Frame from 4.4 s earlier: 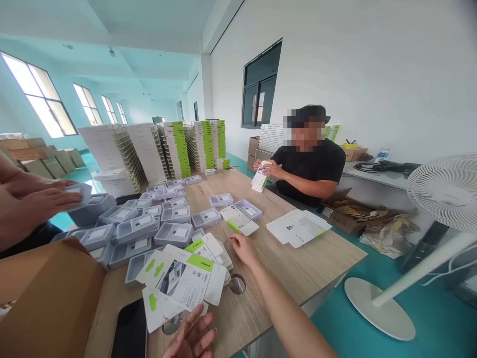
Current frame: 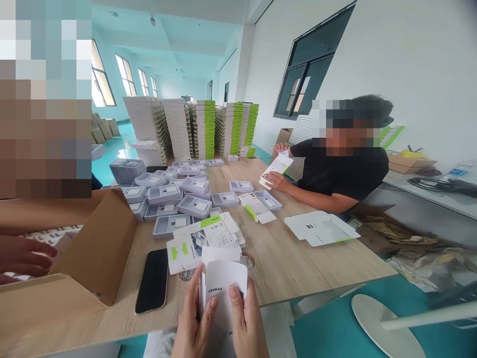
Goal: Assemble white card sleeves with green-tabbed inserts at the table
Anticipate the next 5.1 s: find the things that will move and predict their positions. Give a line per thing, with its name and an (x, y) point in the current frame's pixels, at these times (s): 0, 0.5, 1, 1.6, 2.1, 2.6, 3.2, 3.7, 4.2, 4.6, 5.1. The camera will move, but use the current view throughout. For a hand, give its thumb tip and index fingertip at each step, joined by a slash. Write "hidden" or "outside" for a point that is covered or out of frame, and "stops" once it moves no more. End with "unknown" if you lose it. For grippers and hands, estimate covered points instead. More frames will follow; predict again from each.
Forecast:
white card sleeve with green tab: (223, 306) (213, 310) (214, 306) (216, 295) (215, 291) (217, 290) (218, 316) (227, 347) outside outside outside
left hand: (209, 294)/(200, 266) (205, 280)/(191, 280) (202, 275)/(196, 279) (203, 282)/(201, 278) (200, 280)/(198, 265) (196, 274)/(189, 251) (199, 291)/(206, 284) unknown
right hand: (234, 283)/(227, 270) (230, 289)/(218, 296) (227, 286)/(216, 290) (228, 288)/(220, 295) (230, 285)/(226, 267) (238, 271)/(232, 245) (242, 280)/(232, 295) (237, 303)/(214, 287) (258, 356)/(218, 347) outside/(222, 349) outside/(208, 328)

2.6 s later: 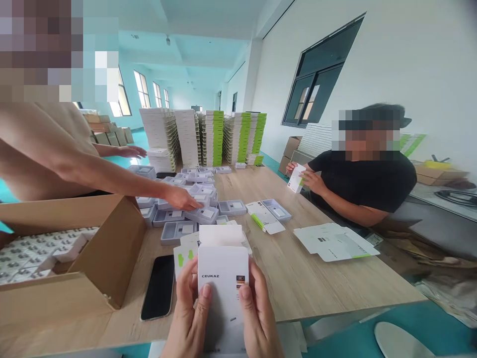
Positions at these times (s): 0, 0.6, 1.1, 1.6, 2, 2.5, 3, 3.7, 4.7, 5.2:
white card sleeve with green tab: (223, 301) (223, 329) outside outside outside outside outside outside outside outside
left hand: (202, 282)/(195, 258) (204, 301)/(211, 294) unknown
right hand: (244, 282)/(238, 255) (248, 292)/(238, 308) (243, 316)/(219, 297) outside outside outside/(212, 341) outside outside (245, 338)/(230, 309) (224, 349)/outside

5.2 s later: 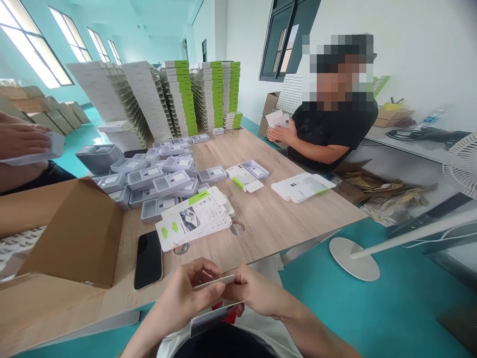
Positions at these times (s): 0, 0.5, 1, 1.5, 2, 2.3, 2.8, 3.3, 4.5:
white card sleeve with green tab: (214, 308) (220, 310) (216, 290) (202, 286) (204, 275) (199, 280) (207, 307) (204, 313) (211, 315)
left hand: (223, 281)/(221, 281) (204, 286)/(206, 284) (201, 291)/(209, 280) (182, 277)/(196, 269) unknown
right hand: (212, 294)/(230, 304) (229, 280)/(236, 295) (218, 275)/(205, 284) (211, 263)/(201, 262) (217, 252)/(205, 257) (215, 261)/(212, 247) (213, 276)/(205, 264) (205, 284)/(203, 283) (214, 267)/(213, 270)

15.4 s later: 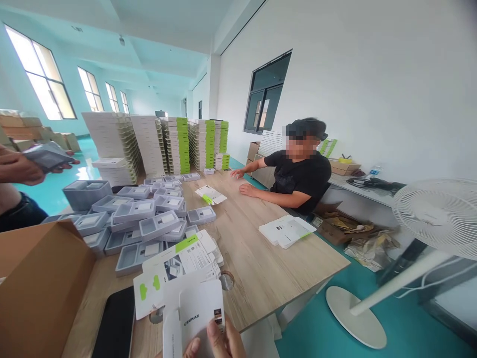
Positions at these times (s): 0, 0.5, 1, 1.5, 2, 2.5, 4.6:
white card sleeve with green tab: hidden (197, 334) (189, 338) (178, 350) (189, 341) outside outside

